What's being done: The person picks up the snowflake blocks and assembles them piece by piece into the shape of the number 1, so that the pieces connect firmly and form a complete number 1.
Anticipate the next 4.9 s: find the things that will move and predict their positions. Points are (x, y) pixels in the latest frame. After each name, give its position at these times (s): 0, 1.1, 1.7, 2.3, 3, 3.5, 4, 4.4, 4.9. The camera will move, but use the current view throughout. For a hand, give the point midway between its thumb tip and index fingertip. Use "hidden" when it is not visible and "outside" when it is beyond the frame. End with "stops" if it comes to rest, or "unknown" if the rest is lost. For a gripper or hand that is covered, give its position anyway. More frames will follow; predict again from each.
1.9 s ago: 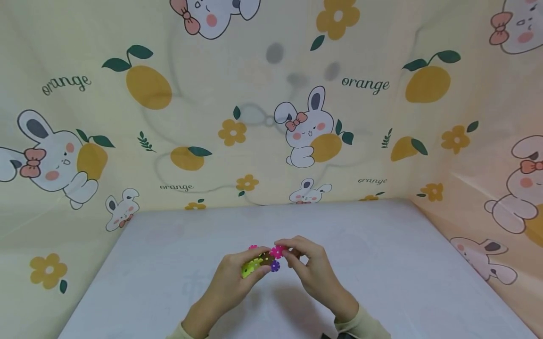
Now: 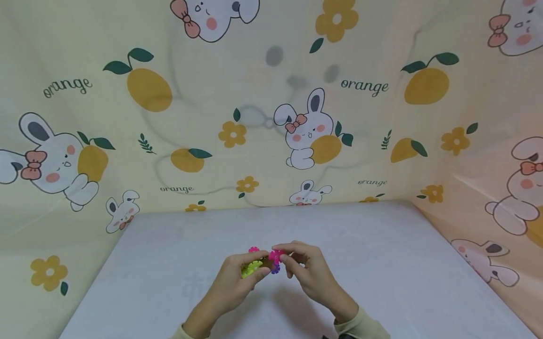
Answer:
multicolored snowflake block chain: (252, 267) (252, 266) (251, 269) (233, 259) (221, 254) (231, 259) (238, 265) (241, 267) (243, 270)
pink snowflake block: (275, 256) (273, 254) (269, 258) (249, 244) (238, 238) (247, 245) (253, 252) (255, 255) (259, 257)
purple snowflake block: (275, 268) (275, 268) (275, 268) (275, 268) (273, 268) (276, 274) (278, 273) (280, 255) (279, 252)
left hand: (278, 263) (274, 254) (276, 258) (260, 244) (247, 238) (255, 245) (261, 252) (265, 256) (268, 258)
right hand: (280, 254) (277, 252) (274, 250) (286, 247) (280, 269) (281, 274) (284, 267) (284, 252) (283, 248)

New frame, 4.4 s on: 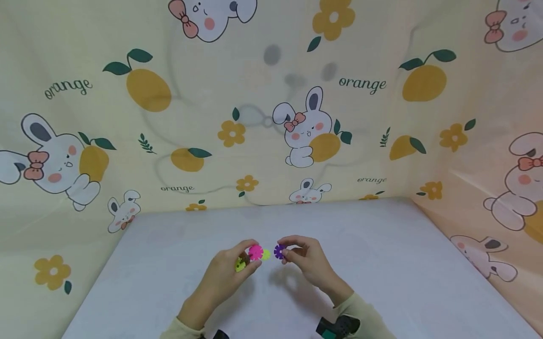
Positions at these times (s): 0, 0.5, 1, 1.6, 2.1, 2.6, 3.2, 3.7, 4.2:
pink snowflake block: (255, 252) (259, 254) (261, 255) (262, 257) (265, 258) (264, 258) (261, 259) (256, 255) (249, 248)
purple snowflake block: (280, 251) (278, 248) (276, 249) (276, 249) (276, 250) (273, 252) (271, 252) (264, 246) (254, 238)
left hand: (265, 253) (268, 255) (270, 255) (272, 256) (276, 259) (275, 260) (274, 257) (271, 250) (262, 239)

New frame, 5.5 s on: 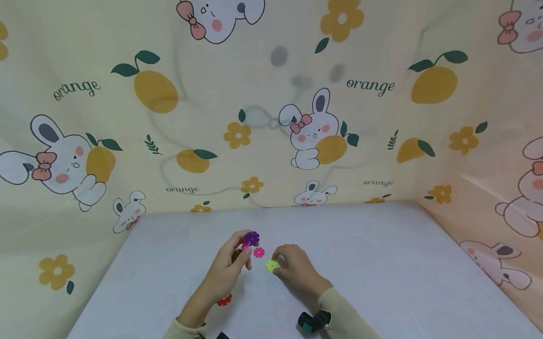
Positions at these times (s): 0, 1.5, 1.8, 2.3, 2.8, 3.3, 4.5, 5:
multicolored snowflake block chain: (236, 256) (237, 258) (241, 260) (248, 264) (249, 265) (247, 267) stops
pink snowflake block: (245, 247) (248, 250) (255, 256) (260, 257) (261, 256) (260, 256) (255, 259) (254, 260)
purple snowflake block: (252, 239) (254, 241) (260, 247) (267, 249) (268, 249) (269, 250) (266, 254) (265, 255)
neon yellow snowflake block: (272, 266) (285, 236) (283, 237) (282, 238) (281, 242) (281, 246) (275, 248) (274, 248)
left hand: (259, 240) (262, 243) (267, 249) (274, 251) stops
right hand: (277, 265) (289, 234) (287, 235) (286, 235) (285, 238) (284, 241) (282, 246) (282, 247)

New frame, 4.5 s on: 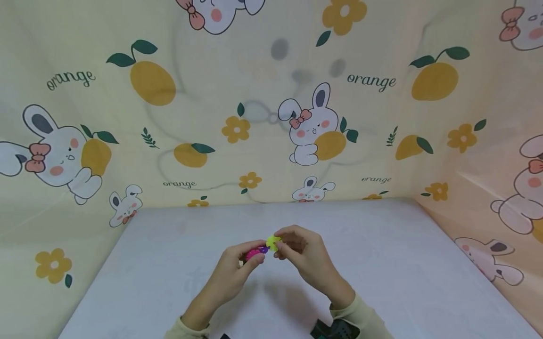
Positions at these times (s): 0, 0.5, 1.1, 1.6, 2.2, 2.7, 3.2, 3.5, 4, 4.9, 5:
multicolored snowflake block chain: (242, 261) (242, 261) (242, 261) (241, 262) hidden hidden hidden hidden hidden (231, 265) (231, 267)
pink snowflake block: (253, 254) (252, 255) (251, 255) (251, 255) (244, 251) (242, 251) (239, 249) (237, 249) (237, 247) stops
purple snowflake block: (264, 249) (263, 250) (264, 252) (263, 251) (255, 245) (253, 245) (251, 243) (250, 243) (249, 240) hidden hidden
neon yellow snowflake block: (273, 243) (272, 243) (270, 245) (270, 245) (264, 238) (262, 239) (258, 236) (259, 236) (256, 233) (251, 229) (250, 229)
pink snowflake block: (257, 248) (257, 248) (257, 248) (257, 248) (257, 248) (257, 248) (257, 248) (259, 250) (265, 267) (276, 253) (278, 250)
left hand: (272, 249) (272, 250) (272, 250) (271, 250) (265, 246) (263, 247) (260, 244) (260, 242) (257, 236) (253, 233) (252, 231)
right hand: (280, 241) (280, 242) (278, 244) (277, 238) (279, 237) (273, 241) (261, 246) (260, 249) (265, 269) (276, 256) (277, 252)

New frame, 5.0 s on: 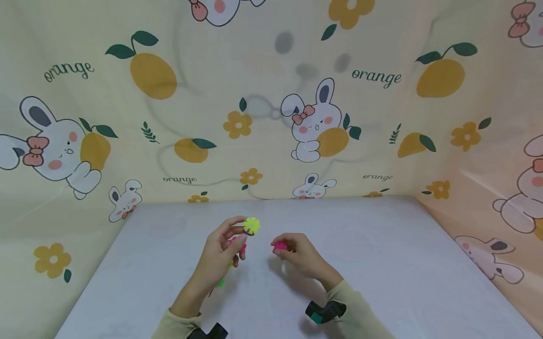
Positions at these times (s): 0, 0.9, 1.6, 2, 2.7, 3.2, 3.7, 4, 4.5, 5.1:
pink snowflake block: (235, 243) (243, 248) (246, 250) (246, 250) (249, 254) stops
purple snowflake block: hidden (253, 240) (257, 243) (257, 244) (261, 248) (261, 250) stops
neon yellow snowflake block: (251, 225) (262, 234) (265, 238) (266, 238) (269, 242) stops
pink snowflake block: (280, 247) (286, 229) (286, 233) (285, 235) (286, 237) stops
left hand: (253, 227) (265, 239) (268, 241) (268, 242) (272, 247) (273, 248) stops
right hand: (277, 248) (290, 227) (288, 228) (286, 229) (287, 231) (286, 233) (286, 235) (285, 235) (284, 238) (283, 240)

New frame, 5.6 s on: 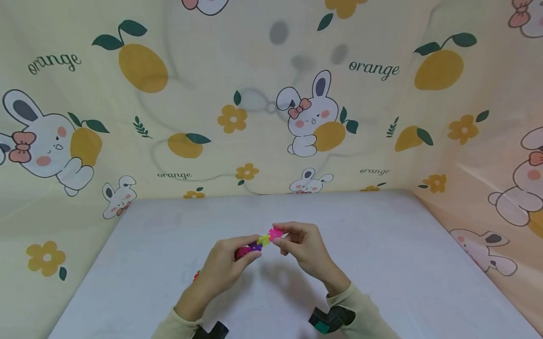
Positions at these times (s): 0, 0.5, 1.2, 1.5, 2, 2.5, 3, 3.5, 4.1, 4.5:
multicolored snowflake block chain: hidden hidden hidden hidden hidden hidden (244, 257) (246, 258) (246, 287) (247, 274)
pink snowflake block: (243, 250) (243, 249) (248, 255) (247, 254) (246, 251) (245, 251) (253, 251) (256, 250) (261, 253) (265, 250)
purple snowflake block: (255, 246) (255, 243) (261, 252) (260, 250) (258, 245) (257, 244) (262, 245) (264, 243) (266, 245) (272, 242)
neon yellow snowflake block: (264, 240) (262, 238) (269, 245) (269, 245) (265, 239) (265, 238) (269, 237) (269, 234) (271, 236) (279, 232)
pink snowflake block: (275, 234) (274, 232) (281, 239) (280, 237) (276, 233) (275, 232) (278, 229) (276, 223) (276, 226) (284, 223)

